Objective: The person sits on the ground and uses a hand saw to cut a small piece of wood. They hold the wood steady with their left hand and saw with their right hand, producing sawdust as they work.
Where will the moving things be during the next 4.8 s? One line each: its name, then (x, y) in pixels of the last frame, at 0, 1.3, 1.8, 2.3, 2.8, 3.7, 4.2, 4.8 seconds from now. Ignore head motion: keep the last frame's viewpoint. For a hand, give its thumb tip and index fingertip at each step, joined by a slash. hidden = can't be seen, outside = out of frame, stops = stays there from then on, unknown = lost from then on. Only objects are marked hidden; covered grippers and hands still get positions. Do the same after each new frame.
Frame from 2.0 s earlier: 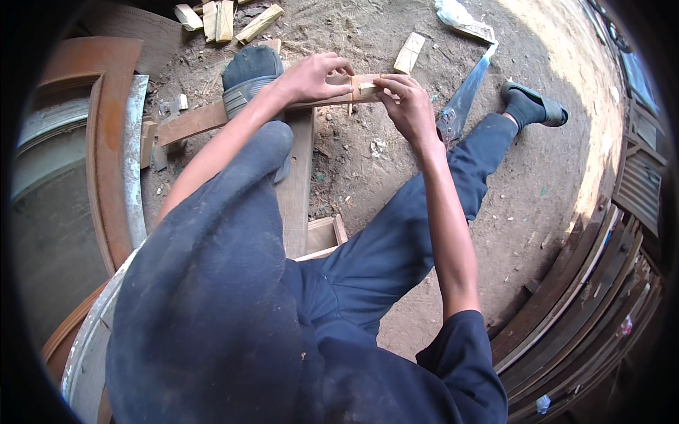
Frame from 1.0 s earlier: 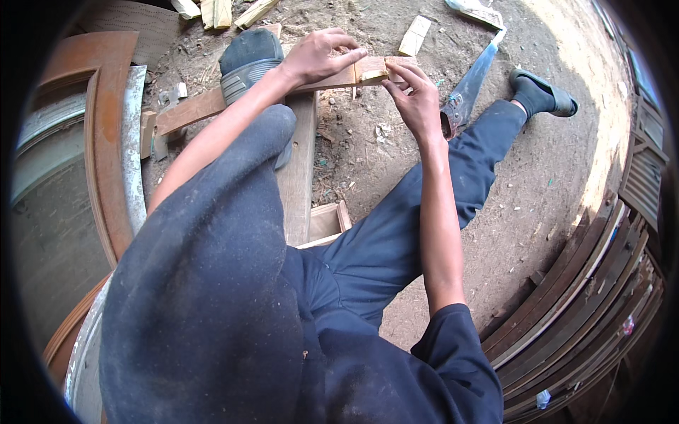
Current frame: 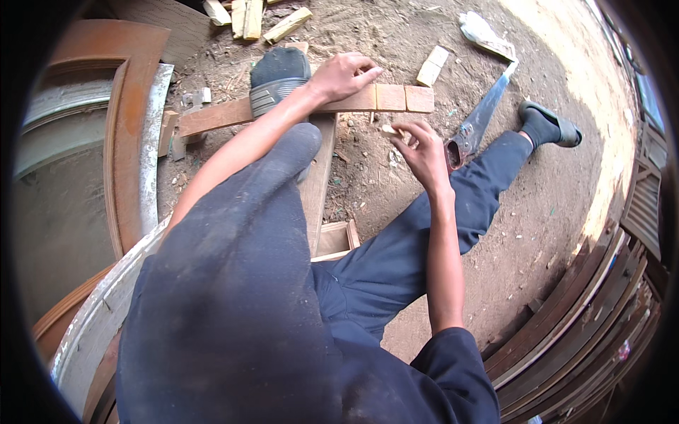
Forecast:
small pale wood chip: (389, 129) hidden (391, 172) stops
square brown wood block: hidden (305, 54) (289, 20) (385, 84) (388, 93) stops
left hand: (380, 72)/(373, 70) (298, 63)/(312, 42) (292, 33)/(290, 6) (384, 101)/(388, 70) (380, 80)/(386, 72) (381, 89)/(382, 81) stops
right hand: (395, 142)/(396, 128) (431, 106)/(426, 109) (426, 103)/(421, 105) (419, 100)/(415, 102) (418, 100)/(417, 103) (419, 100)/(415, 101) (420, 101)/(428, 104) (387, 111)/(402, 99)

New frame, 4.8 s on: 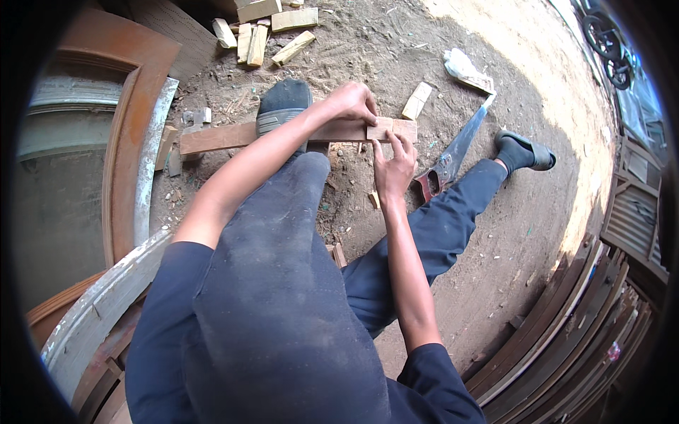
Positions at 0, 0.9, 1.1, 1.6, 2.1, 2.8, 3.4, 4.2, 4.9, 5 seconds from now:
square brown wood block: (379, 128) (382, 133) (381, 132) (376, 129) (374, 127) (370, 129) (350, 127) stops
left hand: (373, 124)/(373, 114) (374, 124)/(376, 118) (372, 120)/(374, 116) (369, 119)/(366, 116) (368, 118)/(364, 111) (364, 119)/(364, 112) (342, 118)/(346, 111) (347, 121)/(354, 111) stops
right hand: (375, 143)/(389, 132) (371, 147)/(390, 137) (372, 144)/(390, 135) (366, 140)/(392, 139) (366, 139)/(389, 138) (356, 140)/(384, 141) (336, 141)/(365, 138) (338, 140)/(364, 138) (411, 181)/(431, 173) (413, 184)/(429, 174)

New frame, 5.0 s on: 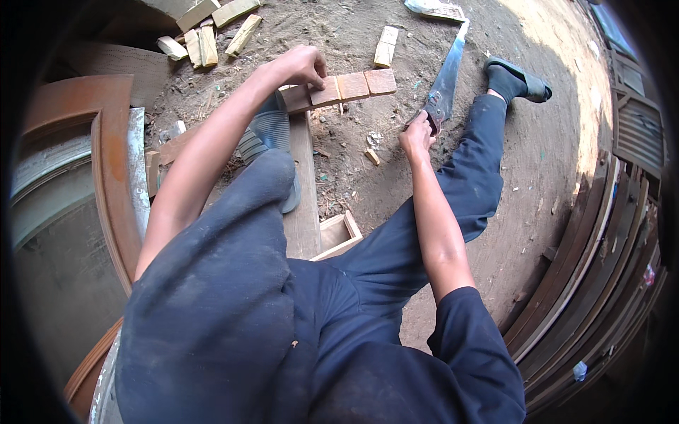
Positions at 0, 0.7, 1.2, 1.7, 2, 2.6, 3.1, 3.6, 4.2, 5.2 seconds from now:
hand saw: (443, 85) (428, 184) (343, 211) (307, 111) (313, 110) (310, 109) (314, 120) (319, 128) (315, 118) (319, 142)
right hand: (408, 131)/(422, 117) (459, 288)/(453, 294) (369, 286)/(380, 291) (305, 173)/(315, 182) (313, 167)/(322, 180) (319, 170)/(325, 184) (319, 180)/(326, 194) (322, 186)/(327, 197) (319, 174)/(323, 187) (324, 202)/(335, 215)

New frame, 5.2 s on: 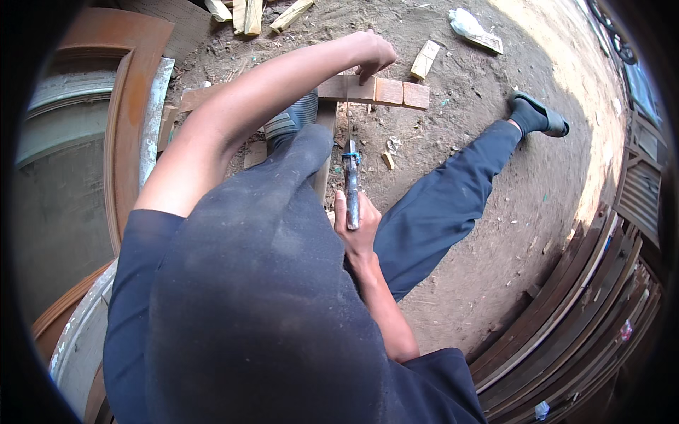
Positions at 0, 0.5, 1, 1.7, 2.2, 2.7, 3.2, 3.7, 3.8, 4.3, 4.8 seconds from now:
hand saw: (349, 131) (337, 126) (358, 102) (350, 105) (349, 104) (352, 118) (349, 110) (350, 114) (354, 101) (348, 100) (346, 114)
square brown wood block: (362, 88) (393, 71) stops
left hand: (356, 81)/(361, 73) (416, 50)/(412, 32) (344, 80)/(338, 68) (342, 86)/(337, 78) (343, 87)/(343, 79) (341, 85)/(341, 77) stops
right hand: (338, 192)/(346, 207) (334, 187)/(343, 202) (359, 154)/(358, 169) (352, 161)/(350, 175) (345, 162)/(343, 173) (350, 177)/(349, 191) (348, 164)/(345, 174) (346, 164)/(343, 175) (347, 156)/(345, 169) (343, 153)/(342, 168) (342, 163)/(343, 178)

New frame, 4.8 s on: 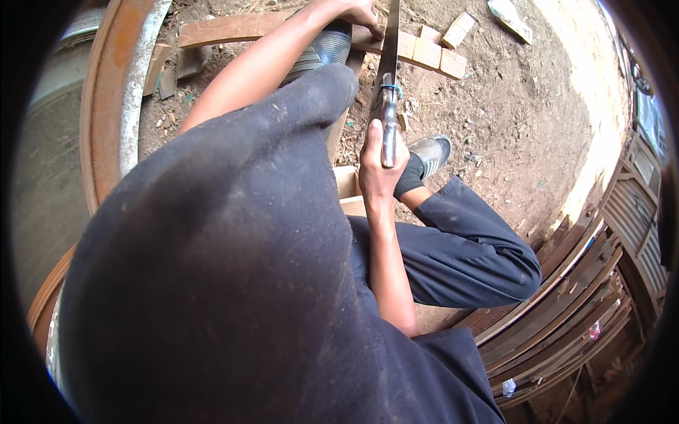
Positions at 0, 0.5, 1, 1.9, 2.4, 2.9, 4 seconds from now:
hand saw: (387, 68) (390, 64) (393, 61) (390, 49) (393, 68) (393, 63) (391, 72)
left hand: (377, 33)/(372, 29) (376, 31)/(371, 28) (372, 49)/(377, 36) (368, 54)/(383, 26) (366, 57)/(382, 25) (365, 51)/(378, 23) (360, 50)/(373, 24)

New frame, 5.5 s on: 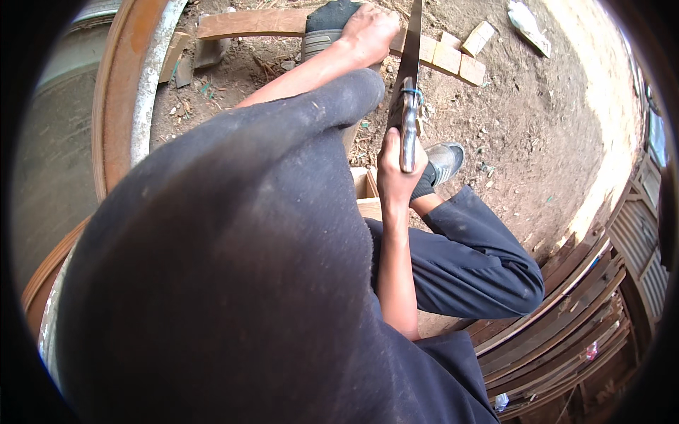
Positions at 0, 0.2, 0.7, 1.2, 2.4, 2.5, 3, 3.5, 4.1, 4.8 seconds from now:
hand saw: (408, 70) (415, 51) (410, 53) (408, 69) (408, 74) (408, 61) (421, 57) (420, 65) (421, 43) (421, 59)
right hand: (391, 127)/(387, 137) (395, 112)/(391, 125) (397, 115)/(392, 128) (396, 125)/(390, 136) (392, 134)/(387, 146) (396, 124)/(390, 138) (415, 122)/(410, 135) (418, 129)/(415, 136) (418, 108)/(416, 120) (419, 120)/(415, 131)

